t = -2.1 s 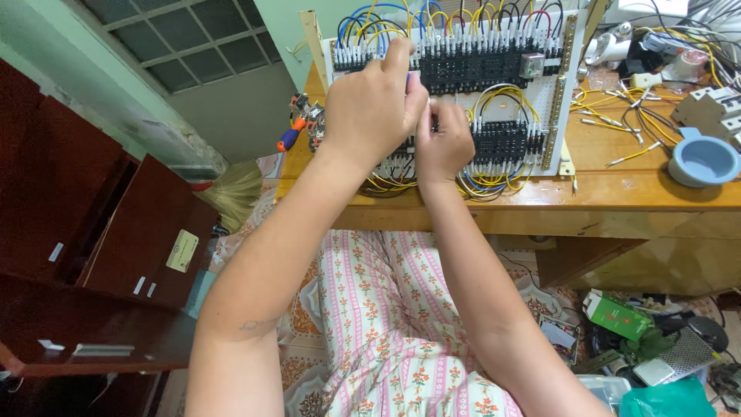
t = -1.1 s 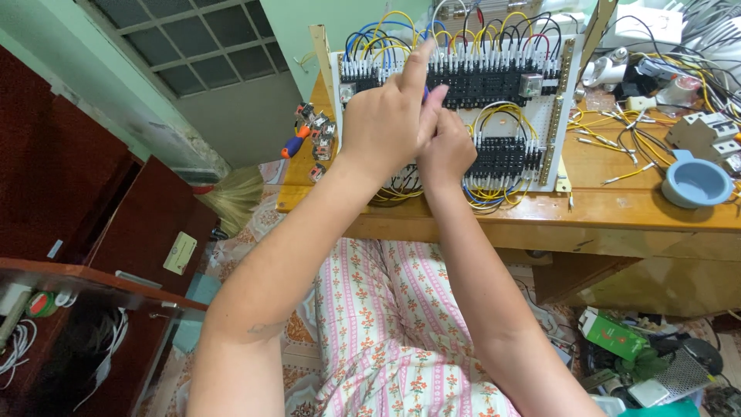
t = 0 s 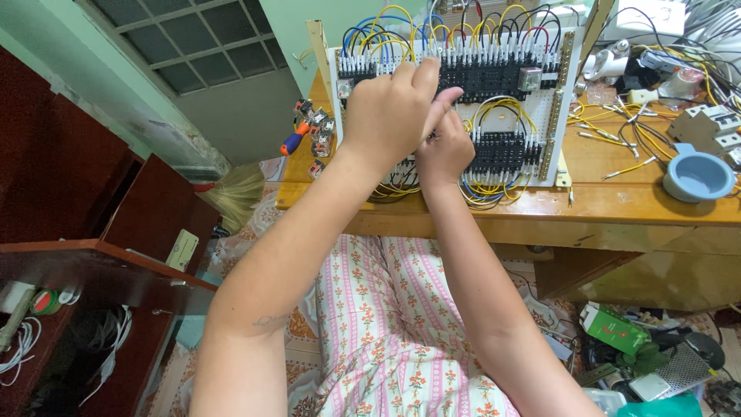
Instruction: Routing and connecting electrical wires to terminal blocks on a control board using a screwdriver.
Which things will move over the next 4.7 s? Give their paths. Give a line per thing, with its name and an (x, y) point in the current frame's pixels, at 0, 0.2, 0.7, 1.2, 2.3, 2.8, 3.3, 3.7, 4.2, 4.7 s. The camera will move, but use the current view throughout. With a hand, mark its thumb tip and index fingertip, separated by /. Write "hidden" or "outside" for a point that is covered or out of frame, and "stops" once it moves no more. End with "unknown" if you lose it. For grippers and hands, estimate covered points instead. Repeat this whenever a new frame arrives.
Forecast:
left hand: (460, 95)/(427, 64) (452, 89)/(431, 57) (450, 85)/(433, 56) (427, 89)/(417, 55) (434, 88)/(424, 55) (432, 92)/(440, 36) (424, 82)/(431, 55) (422, 88)/(437, 39) (417, 97)/(455, 47) (435, 88)/(445, 46)
right hand: (429, 117)/(430, 114) (429, 118)/(429, 112) (424, 112)/(429, 103) (426, 107)/(430, 125) (425, 113)/(428, 117) (423, 103)/(430, 109) (424, 106)/(428, 121) (426, 110)/(431, 121) (425, 108)/(428, 122) (421, 105)/(427, 91)

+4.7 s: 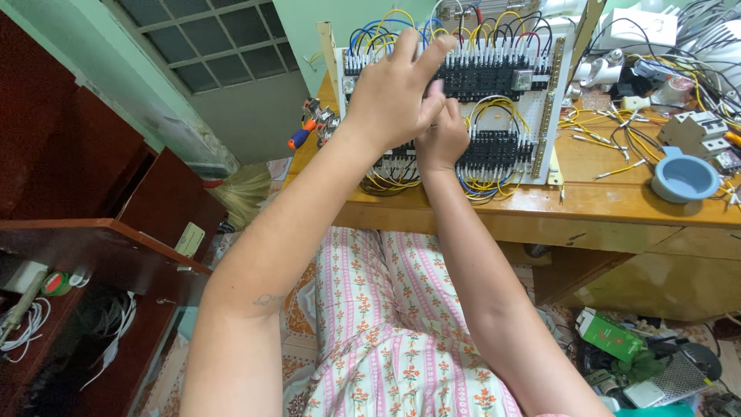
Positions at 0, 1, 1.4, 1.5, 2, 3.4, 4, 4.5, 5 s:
orange and purple screwdriver: hidden hidden hidden hidden hidden (356, 180) (369, 261) (381, 267) (372, 244)
short black wire with white ferrules: hidden hidden hidden hidden hidden (426, 138) (427, 183) (403, 121) (397, 117)
left hand: (437, 85)/(447, 46) (462, 84)/(459, 25) (447, 89)/(468, 25) (453, 74)/(449, 20) (450, 77)/(450, 22) (327, 183)/(322, 170) (355, 259)/(359, 252) (362, 263)/(366, 258) (352, 248)/(349, 241)
right hand: (425, 105)/(431, 91) (424, 103)/(429, 97) (427, 107)/(435, 103) (425, 105)/(431, 119) (430, 103)/(446, 78) (431, 163)/(418, 151) (423, 189)/(419, 187) (388, 135)/(393, 134) (400, 103)/(396, 109)

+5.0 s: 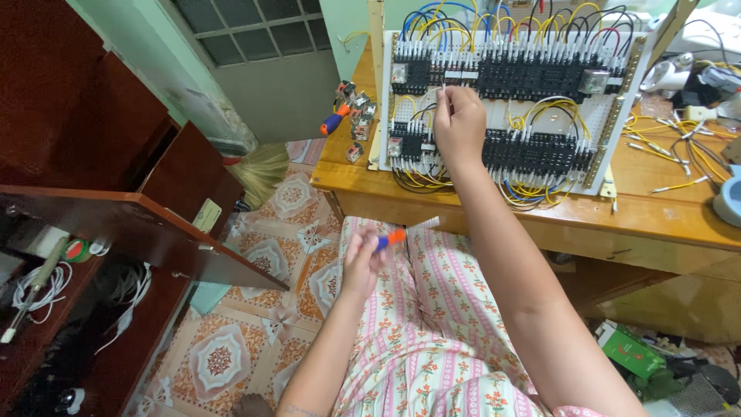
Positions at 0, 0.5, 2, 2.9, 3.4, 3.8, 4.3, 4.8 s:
orange and purple screwdriver: (396, 236) (397, 86) hidden (451, 66) hidden hidden hidden hidden
left hand: (375, 239)/(372, 232) (388, 94)/(377, 70) (441, 74)/(459, 16) (462, 62)/(443, 32) (457, 67)/(466, 13) (444, 67)/(444, 6) (445, 59)/(436, 27) (443, 60)/(434, 44)
right hand: (443, 91)/(437, 98) (441, 98)/(442, 119) (435, 92)/(435, 104) (438, 91)/(439, 102) (432, 94)/(438, 88) (428, 100)/(426, 88) (431, 94)/(433, 113) (436, 82)/(448, 117)

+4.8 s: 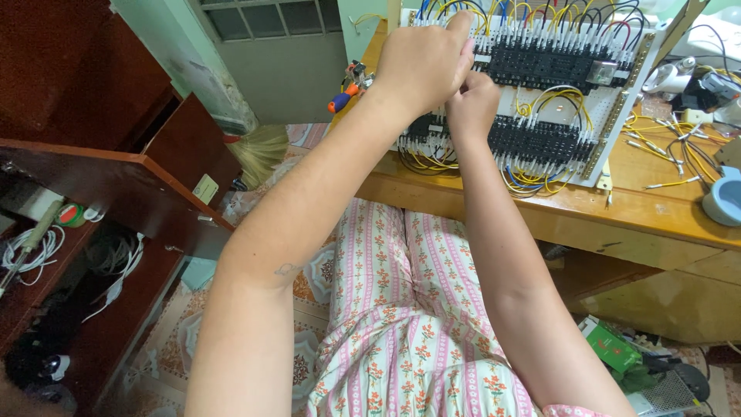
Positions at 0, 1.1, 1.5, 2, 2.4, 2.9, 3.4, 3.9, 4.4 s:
left hand: (467, 43)/(459, 26) (468, 41)/(465, 13) (442, 58)/outside (435, 36)/outside (461, 32)/(475, 2) (450, 42)/(476, 26) (448, 39)/(463, 25) (443, 46)/(461, 36) (355, 155)/(359, 147)
right hand: (455, 67)/(464, 103) (450, 75)/(450, 80) (452, 80)/(453, 89) (453, 77)/(457, 87) (447, 80)/(449, 88) (449, 83)/(452, 91) (450, 77)/(449, 85) (449, 77)/(450, 82) (454, 78)/(455, 76)

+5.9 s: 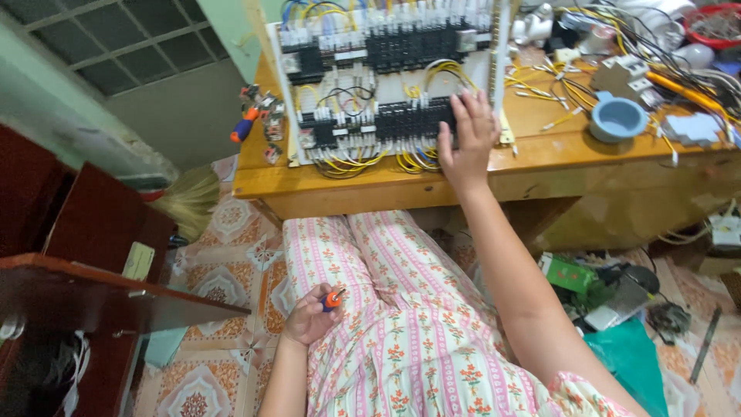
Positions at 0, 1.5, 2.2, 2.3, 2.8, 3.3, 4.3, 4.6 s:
orange and purple screwdriver: (333, 299) (327, 127) (359, 74) (345, 84) (335, 165) (327, 208) (348, 266) (348, 267)
short yellow wire with white ferrules: hidden hidden (420, 72) (425, 66) (403, 77) (420, 109) (425, 124) (441, 107)
left hand: (323, 307)/(329, 293) (308, 127)/(294, 116) (346, 83)/(338, 66) (330, 91)/(320, 72) (307, 169)/(298, 158) (301, 211)/(293, 201) (326, 261)/(327, 254) (327, 261)/(327, 254)
right hand: (442, 124)/(451, 97) (402, 88)/(409, 100) (419, 69)/(418, 79) (424, 65)/(422, 73) (406, 76)/(395, 82) (435, 108)/(420, 109) (422, 146)/(417, 128) (438, 114)/(440, 109)

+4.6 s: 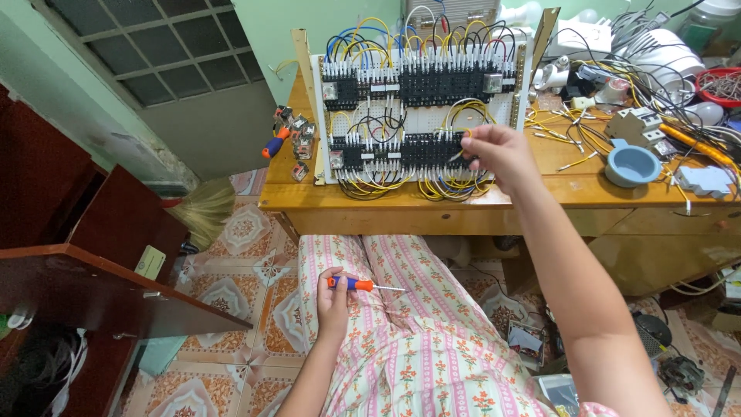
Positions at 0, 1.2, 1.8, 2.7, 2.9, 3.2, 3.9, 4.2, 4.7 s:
orange and purple screwdriver: (362, 285) (364, 285) (364, 284) (360, 214) (392, 167) (421, 147) (450, 146) (449, 142) (393, 249)
short yellow wire with white ferrules: (467, 139) (405, 122) (418, 102) (453, 112) (443, 99) (441, 113) (436, 121) (447, 112) (440, 217)
left hand: (343, 278)/(343, 271) (343, 278)/(341, 270) (344, 278)/(341, 269) (341, 219)/(337, 208) (382, 183)/(377, 165) (419, 163)/(423, 145) (462, 160)/(467, 134) (452, 154)/(464, 137) (423, 244)/(414, 216)
right hand: (463, 145)/(466, 141) (403, 119)/(400, 127) (405, 120)/(410, 111) (451, 124)/(455, 135) (451, 99)/(439, 87) (440, 104)/(438, 87) (430, 120)/(424, 112) (434, 112)/(430, 101) (424, 226)/(425, 220)

